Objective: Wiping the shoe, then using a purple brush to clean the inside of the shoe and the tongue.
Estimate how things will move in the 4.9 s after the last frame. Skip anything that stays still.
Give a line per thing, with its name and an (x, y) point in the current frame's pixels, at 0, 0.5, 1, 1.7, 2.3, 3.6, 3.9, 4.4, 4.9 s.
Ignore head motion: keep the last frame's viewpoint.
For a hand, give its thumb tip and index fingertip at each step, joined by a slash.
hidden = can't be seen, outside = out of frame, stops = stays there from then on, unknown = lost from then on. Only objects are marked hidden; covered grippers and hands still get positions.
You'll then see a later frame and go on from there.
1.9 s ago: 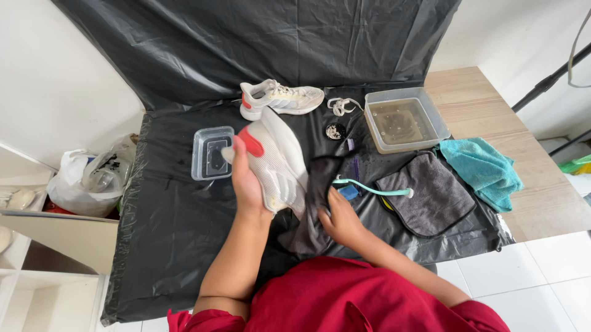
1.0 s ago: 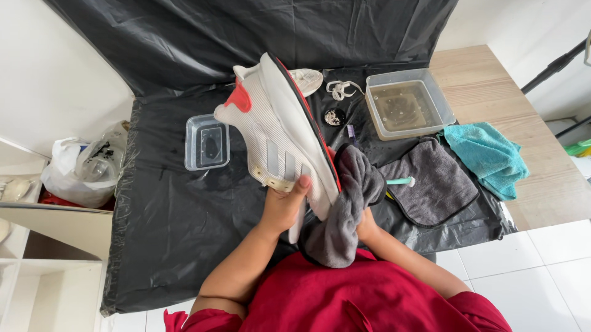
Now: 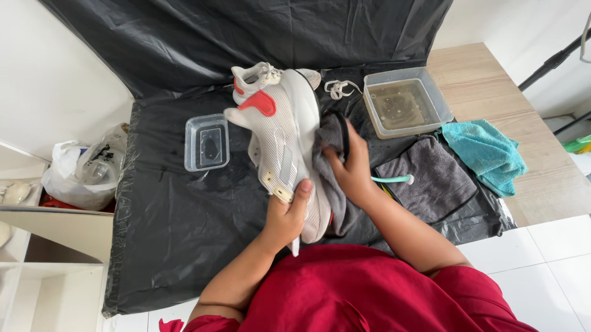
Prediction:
unlaced white sneaker with red heel: (288, 148) (259, 134) (278, 137) (263, 115) (266, 137) (282, 163) (280, 160) (276, 161) (275, 161)
gray and yellow microfiber cloth: (331, 171) (322, 227) (367, 150) (302, 195) (331, 178) (316, 229) stops
small blue sponge: (345, 179) (345, 179) (345, 179) (345, 179) hidden (379, 128) hidden hidden hidden
left hand: (313, 187)/(304, 163) (281, 159)/(273, 142) (294, 170)/(294, 156) (269, 136)/(264, 126) (284, 138)/(257, 127) (285, 174)/(283, 163) (286, 176)/(284, 161) (280, 175)/(282, 159) (279, 174)/(280, 156)
right hand: (325, 148)/(333, 125) (310, 230)/(318, 223) (352, 168)/(354, 156) (315, 221)/(303, 197) (324, 201)/(326, 167) (374, 138)/(383, 129) (387, 129)/(389, 128) (381, 114)/(385, 113) (390, 135)/(386, 128)

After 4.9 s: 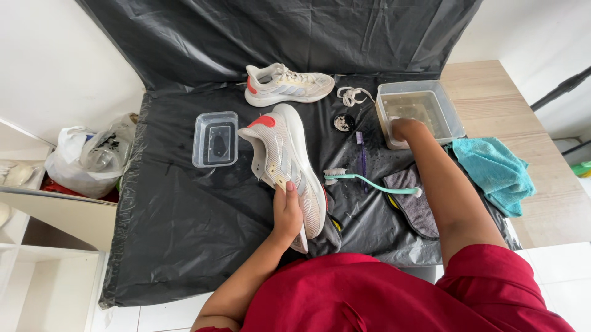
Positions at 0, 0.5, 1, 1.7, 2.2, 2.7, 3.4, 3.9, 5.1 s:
unlaced white sneaker with red heel: (288, 166) (287, 166) (284, 165) (281, 156) (286, 145) (288, 150) (287, 133) (283, 130) (306, 135)
small blue sponge: hidden hidden hidden (419, 104) (342, 182) (328, 193) (316, 213) (320, 205) hidden
left hand: (291, 180)/(292, 162) (290, 179)/(291, 159) (287, 178)/(288, 159) (295, 174)/(283, 155) (300, 171)/(296, 168) (303, 175)/(301, 179) (297, 155)/(291, 145) (289, 140)/(278, 125) (316, 171)/(319, 164)
right hand: (401, 146)/(397, 139) (396, 106)/(406, 120) (397, 122)/(401, 121) (413, 110)/(424, 87) (343, 196)/(341, 184) (337, 205)/(328, 193) (322, 231)/(314, 228) (326, 219)/(318, 216) (338, 216)/(330, 211)

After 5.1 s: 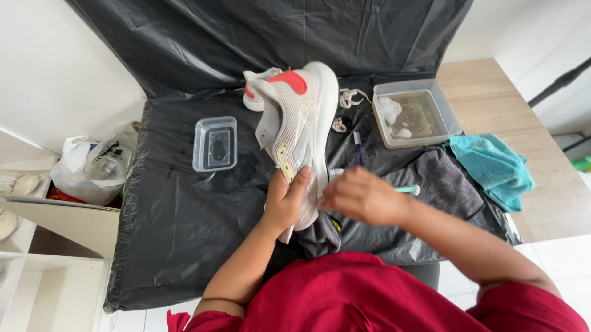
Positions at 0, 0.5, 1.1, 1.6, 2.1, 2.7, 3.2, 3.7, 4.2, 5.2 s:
unlaced white sneaker with red heel: (297, 138) (308, 149) (300, 151) (300, 155) (295, 155) (296, 147) (295, 129) (312, 154) (308, 168) (303, 175)
small blue sponge: hidden (336, 135) (332, 138) (330, 128) (319, 137) (322, 125) (334, 121) (347, 117) (339, 129) hidden
left hand: (308, 172)/(311, 166) (320, 181)/(313, 196) (311, 181)/(306, 200) (305, 181)/(312, 187) (302, 180)/(302, 194) (306, 168)/(297, 189) (297, 146)/(306, 155) (322, 183)/(326, 171) (312, 152)/(311, 146) (313, 174)/(308, 161)
right hand: (331, 217)/(324, 212) (343, 142)/(344, 140) (340, 148)/(337, 144) (340, 138)/(337, 136) (326, 142)/(323, 139) (327, 135)/(329, 132) (319, 192)/(315, 187) (343, 115)/(338, 117) (335, 131)/(335, 130) (320, 162)/(323, 161)

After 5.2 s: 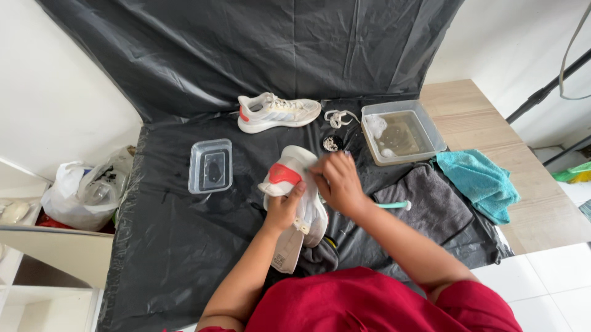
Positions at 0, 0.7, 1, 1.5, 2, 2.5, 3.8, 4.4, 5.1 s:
unlaced white sneaker with red heel: (298, 191) (300, 189) (301, 192) (300, 193) (298, 194) (274, 186) (279, 190) (287, 206) (282, 178)
gray and yellow microfiber cloth: (319, 256) (319, 256) (319, 256) (319, 256) (319, 256) (319, 256) (302, 220) (285, 184) (302, 247)
small blue sponge: hidden (316, 167) (317, 162) (325, 191) (336, 198) (345, 203) hidden hidden hidden
left hand: (308, 189)/(302, 177) (311, 188)/(306, 179) (312, 190)/(307, 180) (307, 192)/(306, 183) (307, 205)/(302, 187) (262, 175)/(259, 161) (280, 189)/(277, 171) (281, 194)/(293, 193) (295, 206)/(288, 192)
right hand: (313, 178)/(317, 177) (313, 178)/(318, 178) (314, 171)/(319, 172) (322, 195)/(327, 197) (324, 202)/(329, 202) (343, 206)/(342, 199) (310, 230)/(307, 223) (297, 179)/(284, 171) (316, 249)/(308, 243)

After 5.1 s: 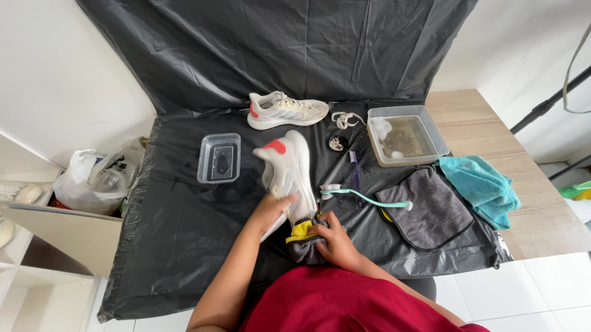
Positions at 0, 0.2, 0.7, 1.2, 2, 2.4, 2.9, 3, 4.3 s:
unlaced white sneaker with red heel: (290, 173) (290, 175) (282, 164) (295, 170) (312, 187) (307, 191) (306, 169) (307, 170) (295, 145)
gray and yellow microfiber cloth: (306, 240) (300, 242) (325, 223) (321, 184) (324, 246) stops
small blue sponge: hidden hidden hidden hidden (353, 183) (355, 191) (345, 188) (346, 191) (338, 188)
left hand: (301, 201)/(294, 188) (300, 189)/(296, 187) (305, 181)/(307, 181) (317, 201)/(316, 209) (326, 225)/(315, 200) (304, 173)/(305, 173) (326, 194)/(308, 182) (326, 191)/(308, 184) (320, 195)/(303, 193)
right hand: (318, 245)/(311, 238) (306, 253)/(301, 245) (335, 216)/(326, 206) (341, 178)/(335, 170) (334, 187)/(337, 160) (347, 202)/(343, 175) (343, 203)/(338, 199) (342, 203)/(335, 195) (341, 189)/(335, 188)

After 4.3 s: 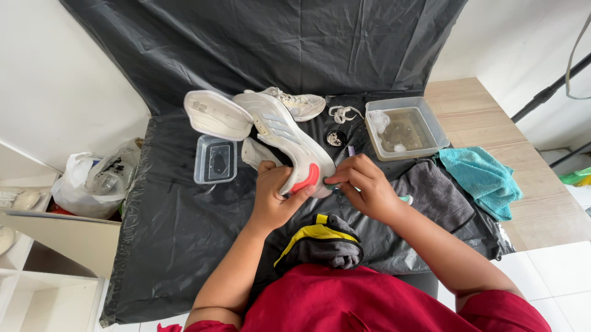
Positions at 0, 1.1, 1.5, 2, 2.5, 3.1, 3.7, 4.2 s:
unlaced white sneaker with red heel: (288, 143) (293, 153) (288, 145) (303, 156) (295, 152) (298, 157) (300, 168) (295, 153)
small blue sponge: (334, 185) (322, 203) (323, 182) (325, 156) (314, 197) (320, 174) (317, 167) hidden
left hand: (315, 193)/(298, 192) (301, 181)/(302, 172) (301, 181)/(304, 181) (305, 191)/(311, 196) (303, 188)/(307, 196) (303, 191)/(307, 200) (303, 204)/(305, 209) (304, 195)/(290, 203)
right hand: (337, 186)/(331, 186) (332, 209)/(326, 212) (321, 215)/(313, 215) (337, 163)/(327, 161) (326, 209)/(315, 207) (331, 187)/(322, 182) (324, 173)/(321, 176) (319, 144)/(326, 145)

